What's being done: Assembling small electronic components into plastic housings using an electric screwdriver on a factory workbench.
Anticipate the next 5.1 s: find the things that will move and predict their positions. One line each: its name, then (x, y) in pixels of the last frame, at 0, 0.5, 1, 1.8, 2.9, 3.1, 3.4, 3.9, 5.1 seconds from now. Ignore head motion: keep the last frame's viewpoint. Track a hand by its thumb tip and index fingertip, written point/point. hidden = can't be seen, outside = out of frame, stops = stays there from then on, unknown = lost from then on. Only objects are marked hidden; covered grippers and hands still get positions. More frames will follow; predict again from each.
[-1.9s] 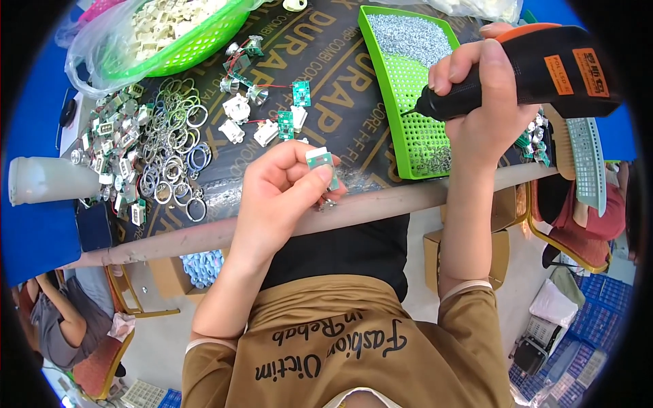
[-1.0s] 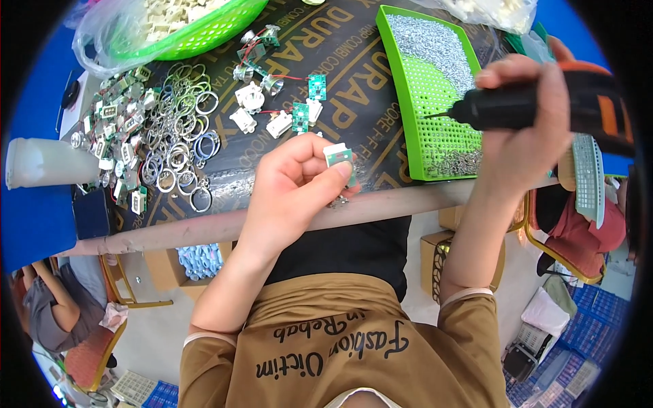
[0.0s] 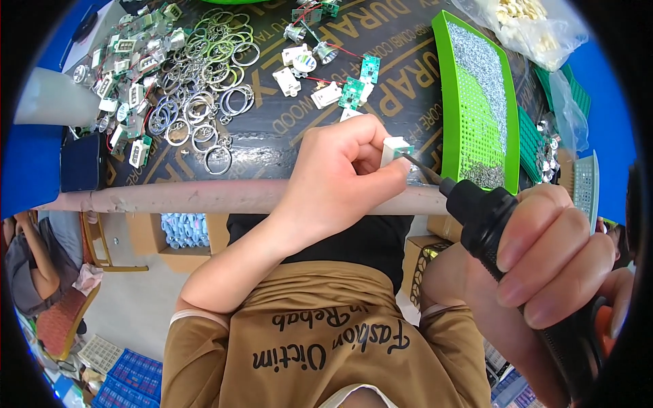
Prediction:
black and orange electric screwdriver: (525, 265) (521, 268) (512, 258) (509, 249) (571, 134) (567, 131) (565, 127) (565, 131) (536, 232)
assembled LED module with green board and white housing: (398, 152) (397, 151) (395, 146) (390, 146) (383, 142) (384, 140) (383, 141) (387, 148) hidden
left hand: (401, 166)/(386, 167) (389, 168)/(383, 166) (392, 160)/(382, 162) (397, 156)/(382, 158) (386, 146)/(388, 107) (387, 143)/(388, 117) (385, 141)/(377, 124) (383, 143)/(387, 132) unknown
right hand: (547, 370)/(578, 277) (518, 336)/(532, 310) (554, 342)/(553, 275) (575, 353)/(583, 221) (603, 198)/(564, 95) (601, 192)/(561, 93) (600, 187)/(557, 90) (602, 201)/(564, 93) (572, 340)/(592, 288)

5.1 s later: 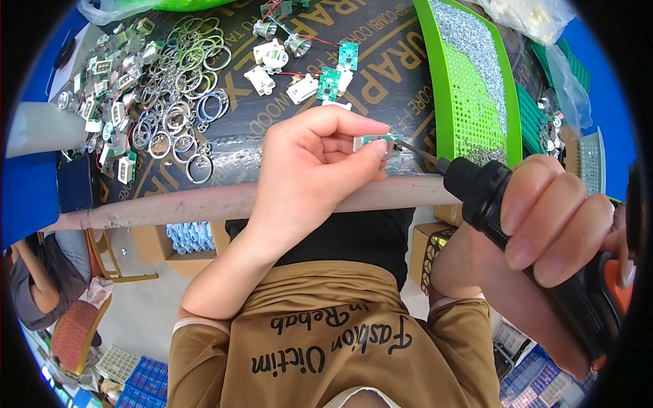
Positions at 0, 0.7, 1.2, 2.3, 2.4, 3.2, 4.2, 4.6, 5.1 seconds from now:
black and orange electric screwdriver: (541, 235) (520, 232) (521, 231) (549, 96) stops
assembled LED module with green board and white housing: hidden (368, 145) (371, 147) hidden hidden (59, 75) (344, 200) (321, 223) (295, 154)
right hand: (578, 356)/(605, 300) (530, 401)/(602, 268) outside/(614, 276) (395, 243)/(413, 240) (365, 228)/(381, 219) (366, 93)/(355, 74) (366, 207)/(408, 147) (374, 182)/(386, 135) (379, 159)/(390, 113)

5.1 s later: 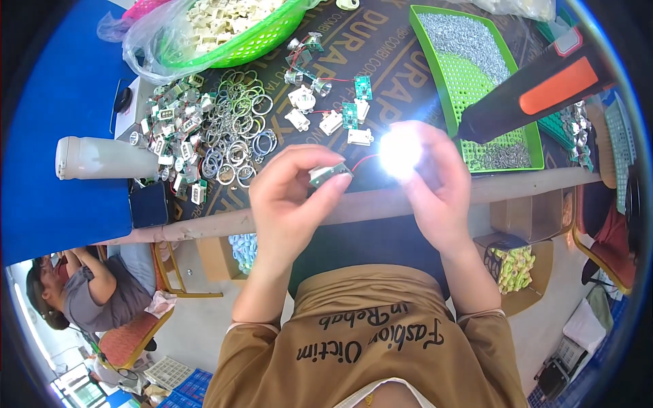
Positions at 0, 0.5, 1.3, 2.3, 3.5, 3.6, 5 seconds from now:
tangled bunch of wired circuit boards: (304, 59) (304, 59) (304, 59) (304, 59) (309, 62) (308, 64) (357, 98)
left hand: (343, 180)/(336, 158) (342, 170)/(337, 146) (348, 171)/(341, 151) (344, 169)/(337, 151) (258, 130)/(255, 119) (274, 134)/(273, 122) (357, 116)/(342, 65)
right hand: (397, 170)/(397, 132) (383, 156)/(382, 129) (384, 155)/(384, 127) (379, 156)/(378, 126) (338, 55)/(322, 38) (338, 56)/(323, 40) (381, 58)/(375, 42)

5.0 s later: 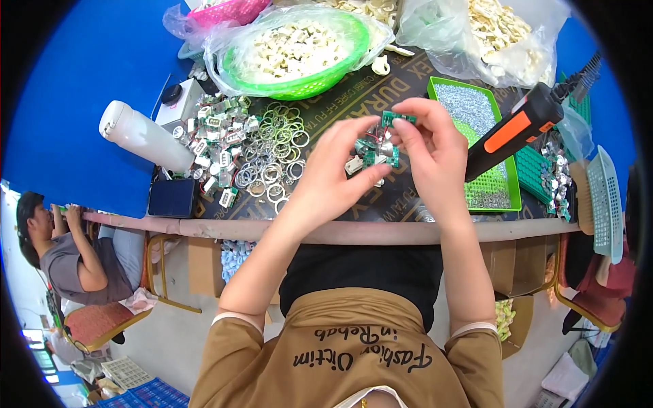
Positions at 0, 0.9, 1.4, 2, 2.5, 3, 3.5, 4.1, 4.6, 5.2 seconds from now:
white plastic housing: (380, 183) (380, 183) (380, 183) (376, 186) (375, 204) (378, 204) (377, 208) (377, 208) (381, 209) (381, 216)
green circuit board with wired LED reflector: (398, 119) (432, 210) (404, 202) (407, 191) (401, 197) (400, 204) (387, 210) (383, 211) (387, 217) (389, 225)
tangled bunch of wired circuit boards: (377, 149) (365, 138) stops
left hand: (377, 161)/(373, 123) (356, 114)/(343, 120) (353, 190)/(354, 181) (373, 195)/(371, 183) (370, 218)/(369, 196) (371, 215)/(362, 169) (367, 219)/(352, 162) (382, 228)/(362, 155) (380, 223)/(358, 158) (380, 232)/(381, 206)
right hand: (402, 123)/(400, 111) (429, 212)/(425, 204) (410, 205)/(411, 190) (412, 204)/(413, 187) (406, 208)/(403, 185) (413, 201)/(407, 191) (400, 205)/(400, 195) (396, 205)/(402, 186) (391, 228)/(393, 195) (395, 237)/(395, 202)

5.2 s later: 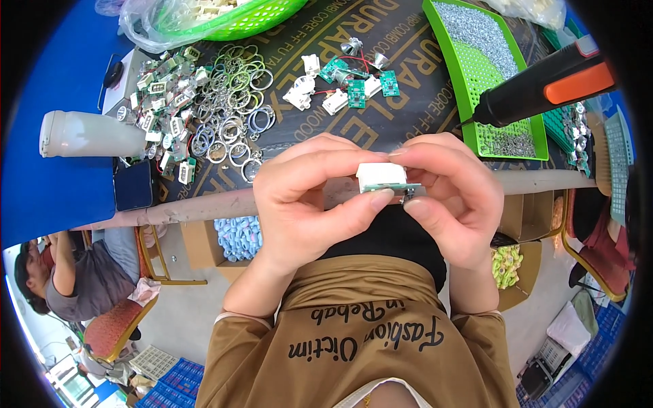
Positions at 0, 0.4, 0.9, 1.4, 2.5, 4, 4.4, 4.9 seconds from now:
black and orange electric screwdriver: (551, 82) (551, 82) (551, 82) (551, 82) (551, 82) (570, 58) (563, 55) (560, 52)
white plastic housing: (382, 174) (380, 178) (381, 177) (379, 176) (385, 137) (403, 136) (403, 138) (411, 161)
green circuit board with wired LED reflector: (394, 189) (392, 191) (393, 191) (391, 188) (391, 149) (406, 149) (405, 151) (412, 172)
left hand: (381, 197)/(380, 160) (382, 199)/(376, 166) (380, 199)/(378, 165) (381, 198)/(376, 167) (405, 160)/(403, 135) (415, 152)/(417, 148) (413, 154)/(417, 148) (425, 183)/(428, 167)
right hand: (404, 204)/(402, 155) (400, 203)/(397, 160) (401, 201)/(399, 157) (399, 202)/(399, 156) (404, 165)/(417, 135) unknown

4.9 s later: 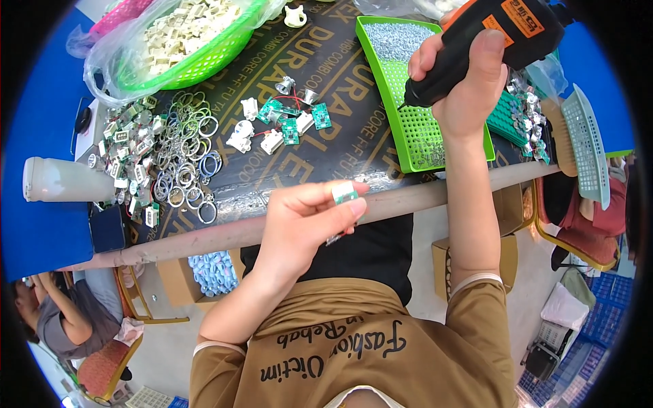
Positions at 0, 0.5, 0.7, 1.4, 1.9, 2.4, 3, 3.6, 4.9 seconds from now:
black and orange electric screwdriver: (480, 49) (503, 73) (514, 181) (462, 236) (457, 235) (440, 234) (515, 190) (487, 50) (472, 198)
white plastic housing: (343, 189) (351, 164) (354, 163) (359, 170) (358, 169) (355, 172) (356, 167) (337, 158) (338, 166)
green circuit board with wired LED reflector: (347, 199) (358, 170) (360, 168) (368, 172) (367, 172) (364, 172) (365, 172) (345, 165) (352, 173)
left hand: (359, 207)/(363, 191) (364, 178)/(366, 167) (367, 179)/(370, 171) (367, 187)/(371, 178) (366, 187)/(373, 178) (364, 187)/(366, 191) (368, 188)/(371, 177) (355, 166)/(356, 147) (352, 166)/(362, 156)
right hand: (518, 40)/(461, 11) (588, 107)/(498, 20) (612, 279)/(591, 159) (511, 392)/(543, 254) (492, 398)/(546, 270) (482, 400)/(485, 294) (581, 325)/(594, 148) (538, 51)/(500, 25) (609, 254)/(522, 65)

